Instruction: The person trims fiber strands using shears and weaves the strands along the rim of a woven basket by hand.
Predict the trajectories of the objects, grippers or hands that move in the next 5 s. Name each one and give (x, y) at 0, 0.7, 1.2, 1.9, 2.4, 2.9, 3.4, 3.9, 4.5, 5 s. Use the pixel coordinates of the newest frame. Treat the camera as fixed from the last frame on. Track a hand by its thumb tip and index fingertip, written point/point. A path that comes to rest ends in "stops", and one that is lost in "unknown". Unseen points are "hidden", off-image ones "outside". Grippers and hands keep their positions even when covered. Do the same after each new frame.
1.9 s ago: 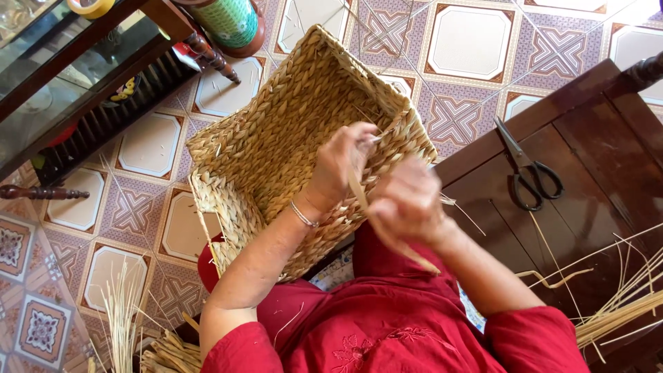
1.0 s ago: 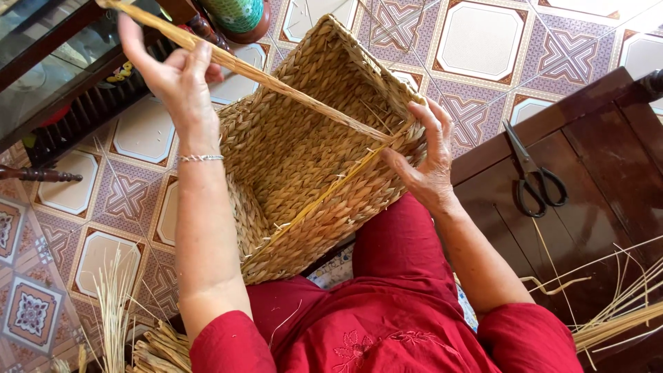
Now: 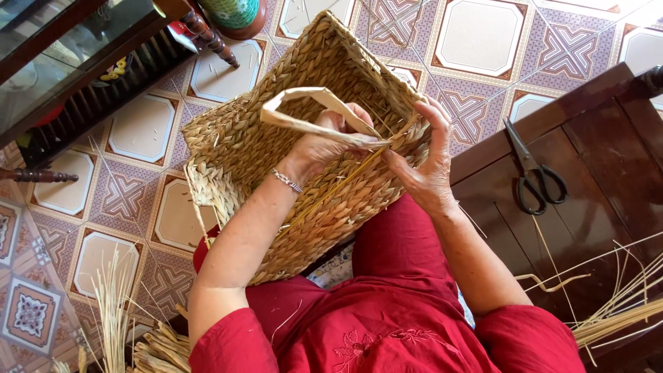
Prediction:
flat dried fiber strand: (267, 109) (304, 74) (378, 136) (413, 211) (407, 209) (384, 196) (280, 83) (272, 84) (310, 90) (306, 115)
left hand: (373, 143)/(370, 126) (383, 141)/(386, 131) (380, 145)/(388, 129) (378, 149)/(380, 148) (381, 153)/(381, 139) (367, 133)/(367, 149) (288, 81)/(276, 63) (240, 66)/(239, 43) (347, 113)/(350, 111) (377, 146)/(385, 131)
right hand: (385, 153)/(418, 103) (383, 158)/(395, 151) (422, 223)/(425, 221) (440, 249)/(443, 229) (402, 205)/(411, 213) (409, 142)/(429, 104) (383, 155)/(407, 101) (392, 155)/(407, 106) stops

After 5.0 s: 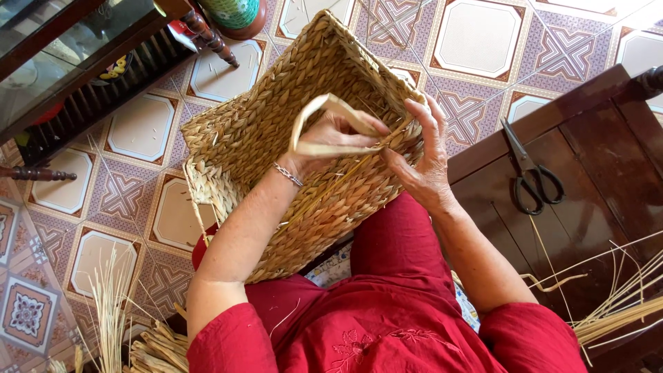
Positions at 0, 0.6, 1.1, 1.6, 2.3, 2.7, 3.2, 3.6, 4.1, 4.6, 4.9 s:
flat dried fiber strand: (305, 114) (313, 113) (336, 96) (364, 98) (411, 214) (402, 207) (362, 220) (319, 168) (260, 90) (265, 92) (300, 116)
left hand: (375, 145)/(383, 130) (370, 147)/(376, 138) (370, 141)/(378, 138) (375, 143)/(376, 135) (386, 145)/(380, 144) (383, 145)/(375, 146) (374, 155)/(372, 134) (324, 116)/(334, 115) (223, 62)/(189, 36) (254, 78)/(276, 91) (355, 144)/(351, 130)
right hand: (387, 151)/(409, 103) (384, 154)/(409, 104) (379, 154)/(389, 150) (408, 201)/(411, 203) (442, 266)/(443, 254) (391, 202)/(402, 208) (363, 240)/(383, 232) (378, 155)/(427, 87) (369, 159)/(432, 94) stops

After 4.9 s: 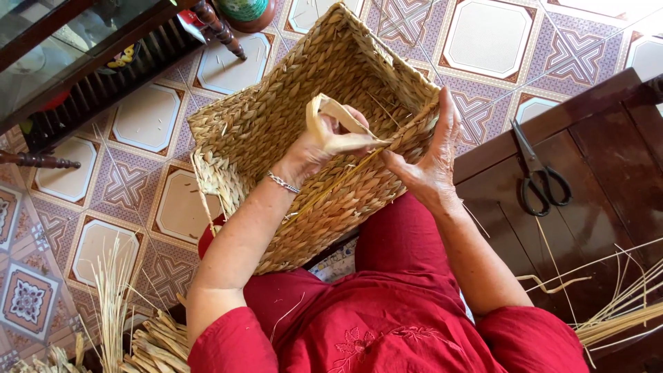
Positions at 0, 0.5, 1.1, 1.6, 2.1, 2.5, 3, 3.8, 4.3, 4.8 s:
flat dried fiber strand: (314, 107) (326, 105) (331, 122) (330, 136) (396, 204) (401, 230) (408, 244) (349, 177) (277, 96) (278, 103)
left hand: (368, 137)/(365, 122) (376, 147)/(379, 139) (376, 144)/(382, 132) (373, 142)/(379, 142) (376, 151)/(382, 135) (377, 152)/(378, 149) (377, 154)/(374, 151) (352, 126)/(355, 138) (266, 74)/(208, 47) (252, 78)/(255, 85)
right hand: (382, 151)/(450, 87) (382, 153)/(450, 91) (383, 157)/(398, 147) (388, 157)/(392, 159) (429, 272)/(430, 269) (420, 259)/(419, 245) (383, 203)/(393, 210) (389, 145)/(447, 78) (369, 159)/(441, 92) (378, 161)/(442, 89)

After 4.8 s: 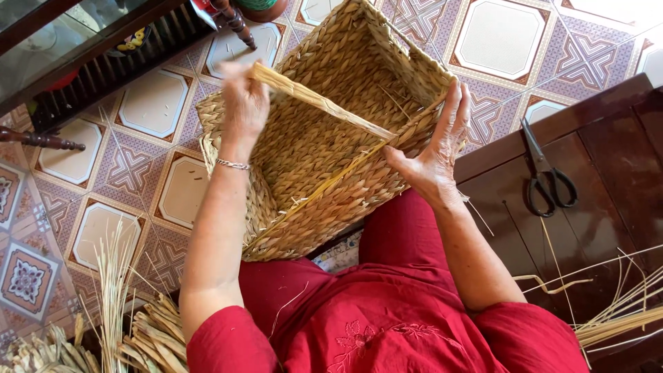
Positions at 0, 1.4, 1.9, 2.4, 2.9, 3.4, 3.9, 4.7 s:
flat dried fiber strand: (292, 89) (351, 126) (350, 139) (406, 198) (411, 216) (406, 208) (387, 215) (304, 90)
left hand: (268, 62)/(270, 70) (375, 142)/(382, 133) (381, 138)/(383, 137) (377, 145)/(385, 129) (387, 148)/(388, 141) (382, 151)/(381, 142) (378, 153)/(376, 146) (293, 75)/(261, 33)
right hand: (390, 151)/(459, 81) (384, 155)/(458, 86) (389, 156)/(396, 157) (439, 258)/(439, 251) (422, 234)/(425, 218) (392, 198)/(405, 205) (399, 192)/(401, 201) (381, 152)/(422, 90)

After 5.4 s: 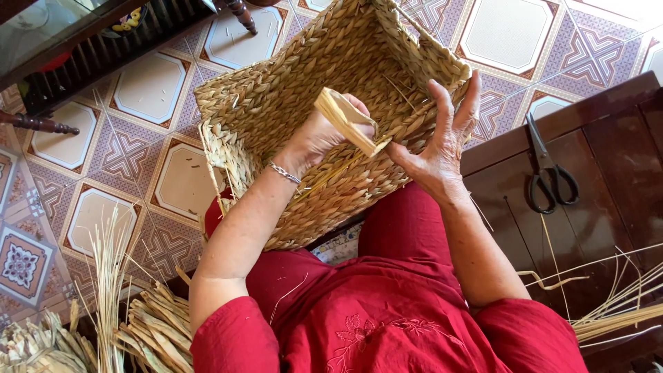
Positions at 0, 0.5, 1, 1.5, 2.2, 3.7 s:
flat dried fiber strand: (334, 110) (340, 116) (352, 112) (361, 118) (358, 123) (402, 192)
left hand: (371, 132)/(364, 116) (375, 137)/(381, 126) stops
right hand: (393, 145)/(430, 84) (396, 145)/(427, 86) (397, 146)/(428, 88) (396, 146)/(435, 84) (391, 150)/(394, 147) (428, 249)/(435, 246)

